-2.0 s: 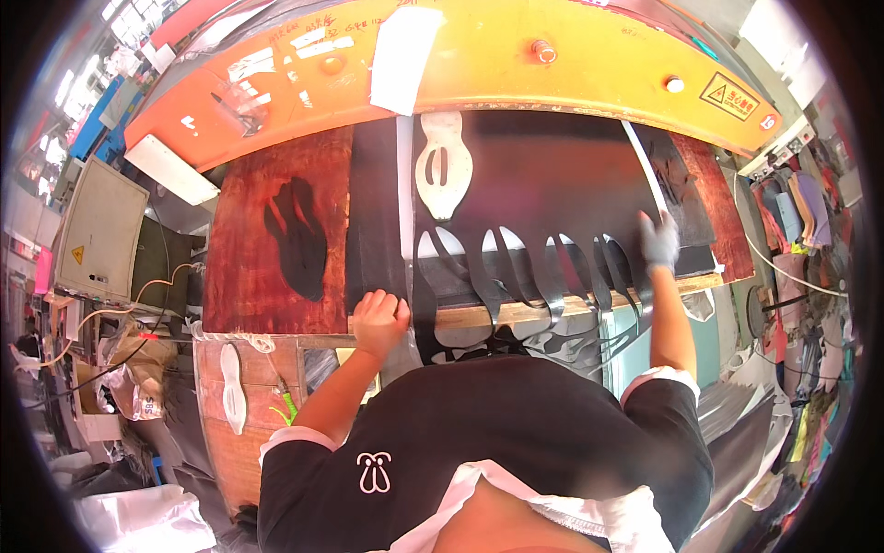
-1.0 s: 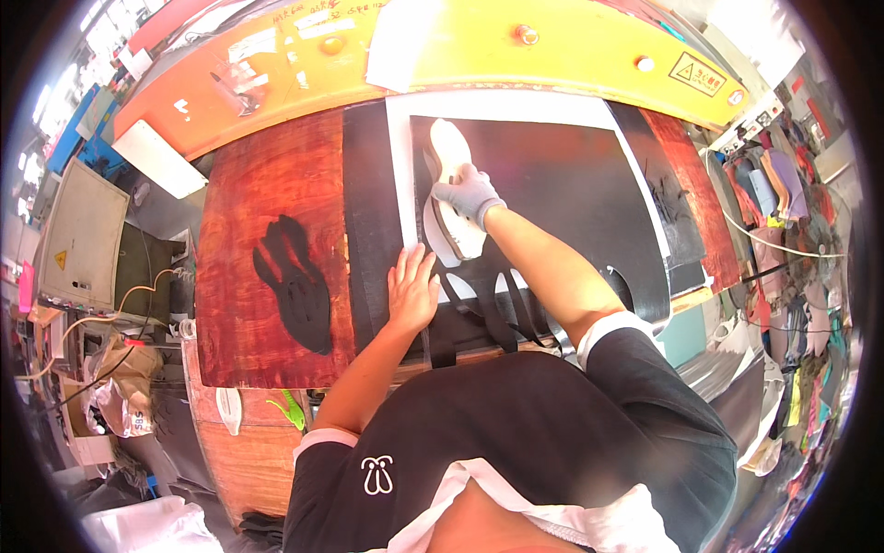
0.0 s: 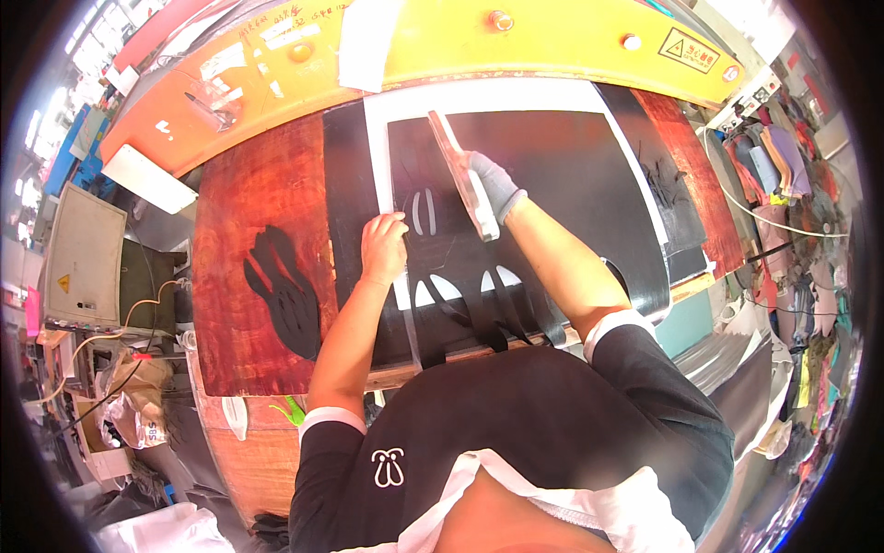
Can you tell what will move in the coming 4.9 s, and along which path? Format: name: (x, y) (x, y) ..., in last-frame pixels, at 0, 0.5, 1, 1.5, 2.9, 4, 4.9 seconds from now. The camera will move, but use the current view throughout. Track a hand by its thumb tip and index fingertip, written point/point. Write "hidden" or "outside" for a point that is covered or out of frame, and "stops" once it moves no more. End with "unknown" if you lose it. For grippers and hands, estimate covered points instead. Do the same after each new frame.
cream sole-shaped cutting die: (461, 176) (479, 189) (481, 186) (480, 181) (446, 174) stops
red wooden sliding press table: (450, 221) (450, 221) (450, 221) (450, 221) (450, 221) (495, 254) (461, 249)
large black sheet with cut-outs: (515, 214) (515, 214) (515, 214) (515, 214) (515, 214) (543, 277) (511, 271)
left hand: (399, 238)/(404, 231) (395, 239)/(402, 230) (438, 143)/(430, 128) (449, 131)/(444, 121) (423, 154)/(411, 138) (369, 311)/(367, 323) (367, 341)/(362, 349)
right hand: (463, 162)/(456, 168) (461, 208)/(486, 170) (494, 267)/(516, 216) (505, 262)/(518, 218) (526, 268)/(548, 223) (675, 210)/(667, 209) (653, 280)/(650, 282)

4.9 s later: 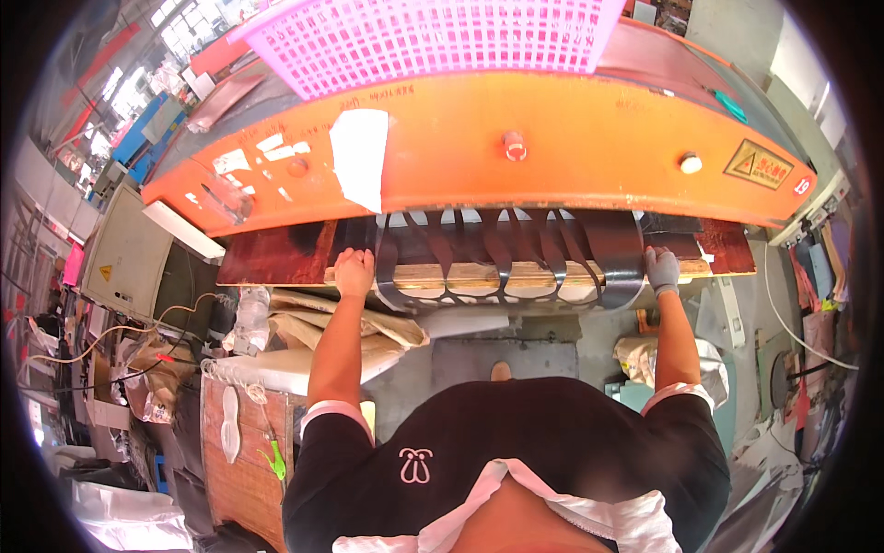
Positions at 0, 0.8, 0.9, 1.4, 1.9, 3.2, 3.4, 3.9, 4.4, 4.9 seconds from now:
cream sole-shaped cutting die: (444, 115) (444, 115) (444, 115) (444, 142) (469, 142) (504, 149) stops
red wooden sliding press table: (477, 228) (462, 202) (465, 209) (477, 231) stops
large black sheet with cut-outs: (508, 228) (500, 187) (501, 190) (510, 212) stops
left hand: (370, 253)/(365, 264) (366, 235)/(361, 243) (368, 236)/(365, 235) (432, 196)/(426, 172) (449, 188)/(445, 156) (442, 186)/(449, 181) (451, 174)/(456, 167) (491, 129)/(490, 126) stops
right hand: (649, 249)/(649, 257) (595, 165)/(608, 162) (532, 152)/(549, 138) (434, 166)/(463, 145) (458, 149)/(476, 146) (492, 165)/(511, 153) (505, 161)/(526, 147) (518, 210)/(535, 174) (515, 211)/(531, 177) (522, 214)/(534, 178)

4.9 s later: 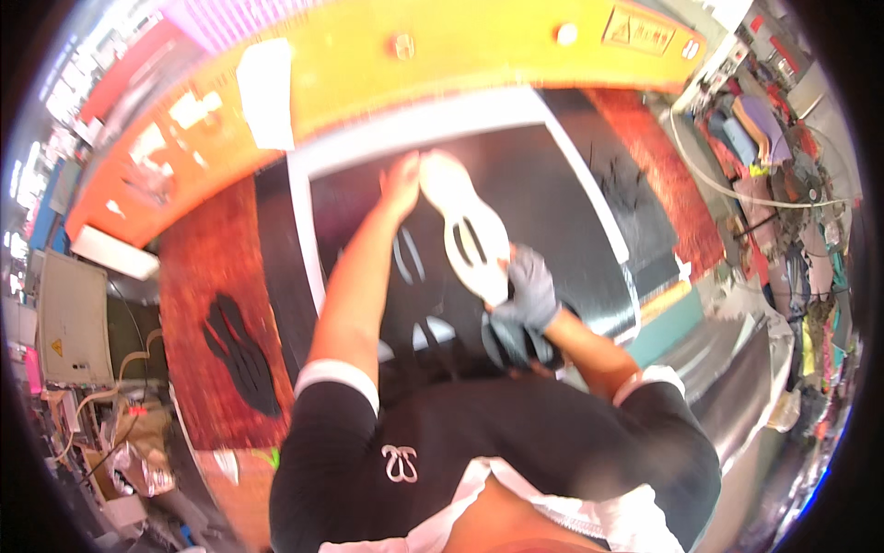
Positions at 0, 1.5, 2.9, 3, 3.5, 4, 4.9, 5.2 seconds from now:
cream sole-shaped cutting die: (464, 227) (477, 243) stops
red wooden sliding press table: (421, 249) (429, 234) (466, 248) (462, 240) (444, 230) (377, 246) (423, 264) (423, 264)
large black sheet with cut-outs: (459, 242) (469, 252) (492, 262) (489, 252) (463, 244) (446, 238) (466, 263) (466, 263)
left hand: (421, 174)/(416, 161) (357, 381)/(356, 384) (324, 352)/(320, 359) (320, 345)/(317, 355) (337, 367)/(333, 377) outside outside unknown
right hand: (494, 311)/(503, 269) (608, 283)/(619, 272) (608, 267)/(607, 268) (608, 261)/(605, 262) (613, 261)/(616, 267) (640, 272)/(641, 273) (648, 288)/(649, 290) (649, 292)/(650, 296)

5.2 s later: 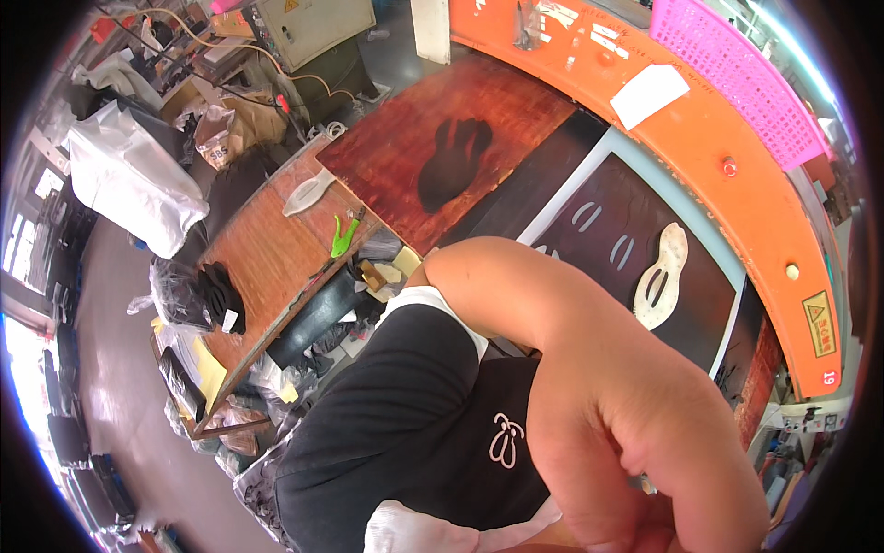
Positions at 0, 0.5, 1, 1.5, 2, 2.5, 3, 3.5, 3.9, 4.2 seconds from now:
cream sole-shaped cutting die: (662, 276) (662, 276) (662, 276) (643, 264) (646, 265) (648, 268) (650, 267) (653, 276) (642, 271) (632, 276)
left hand: (640, 552)/outside (621, 301)/(634, 294) (605, 275)/(615, 259) (601, 263)/(611, 240) (600, 262)/(610, 247) (631, 250)/(631, 241) (642, 255)/(637, 267) (619, 236)/(601, 232) (621, 213)/(616, 206) (636, 212)/(630, 200)
right hand: (673, 449)/(667, 456) (664, 450)/(660, 455) (678, 346)/(701, 341) (623, 253)/(656, 249) (637, 251)/(658, 249) (649, 245)/(659, 246) (652, 246)/(658, 245) (657, 259)/(658, 247) (619, 281)/(649, 261) (610, 330)/(647, 310)

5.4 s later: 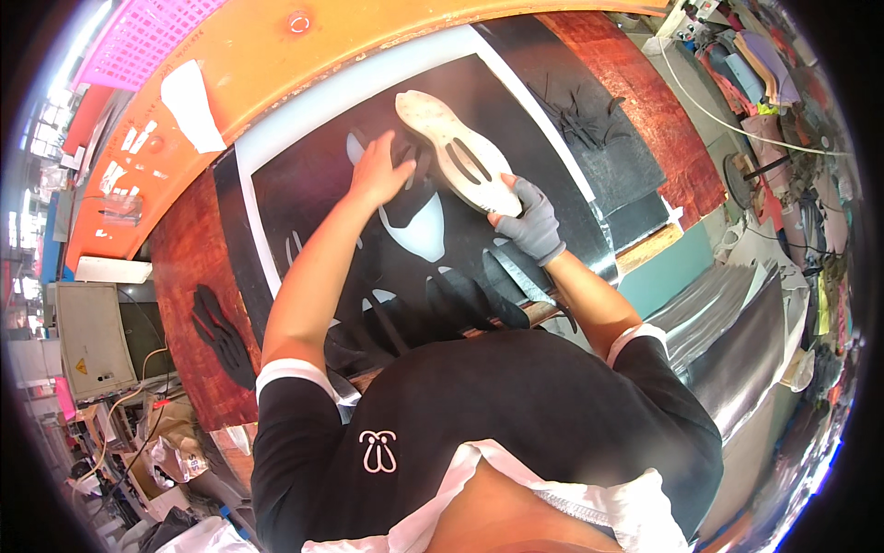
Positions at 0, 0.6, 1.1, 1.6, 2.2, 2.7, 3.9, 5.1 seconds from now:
cream sole-shaped cutting die: (459, 152) (461, 156) (450, 160) (465, 167) (455, 146) (439, 119) stops
red wooden sliding press table: (394, 214) (394, 214) (394, 214) (394, 214) (403, 233) (418, 250) (514, 175) (377, 202)
large black sheet with cut-outs: (417, 198) (417, 198) (417, 198) (417, 198) (420, 210) (430, 227) (507, 182) (403, 193)
black sole-shaped cut piece: (405, 177) (382, 208) stops
left hand: (409, 158)/(388, 131) (395, 277)/(383, 255) (394, 116)/(377, 100) (394, 112)/(390, 102) (350, 254)/(326, 227) (381, 347)/(374, 340) (343, 298)/(341, 306) (362, 345)/(360, 354)
right hand: (493, 218)/(504, 179) (494, 225)/(505, 185) (491, 241)/(505, 188) (497, 237)/(505, 187) (496, 233)/(508, 184) (541, 269)/(549, 256) (562, 175)/(565, 172) (599, 204)/(602, 203)

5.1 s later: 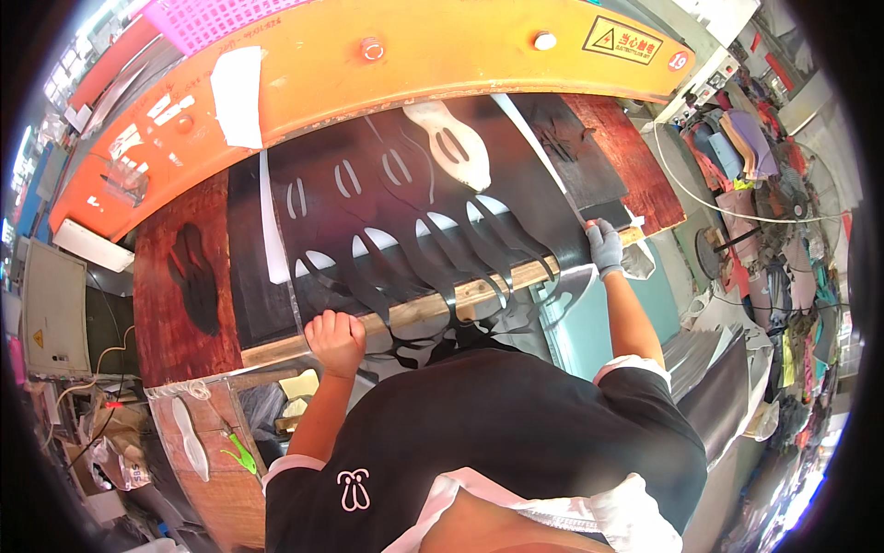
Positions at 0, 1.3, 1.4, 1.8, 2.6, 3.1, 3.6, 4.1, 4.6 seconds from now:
cream sole-shaped cutting die: (449, 140) (444, 174) (442, 178) (445, 172) (451, 165) (452, 159) (430, 174) (425, 170) (472, 161)
red wooden sliding press table: (387, 194) (383, 226) stops
large black sheet with cut-outs: (414, 187) (408, 214) stops
left hand: (350, 319)/(345, 327) (428, 239)/(416, 211) (427, 236)/(415, 209) (444, 215)/(431, 184) (462, 189)/(455, 161) (424, 165)/(417, 145) (417, 97)/(407, 96) (419, 100)/(404, 84) (434, 158)/(417, 133)
right hand: (587, 223)/(589, 224) (444, 199)/(459, 156) (442, 196)/(456, 153) (442, 178)/(456, 147) (460, 153)/(461, 139) (460, 145)/(458, 136) (445, 168)/(458, 138) (443, 174)/(468, 136) (487, 150)/(494, 129)

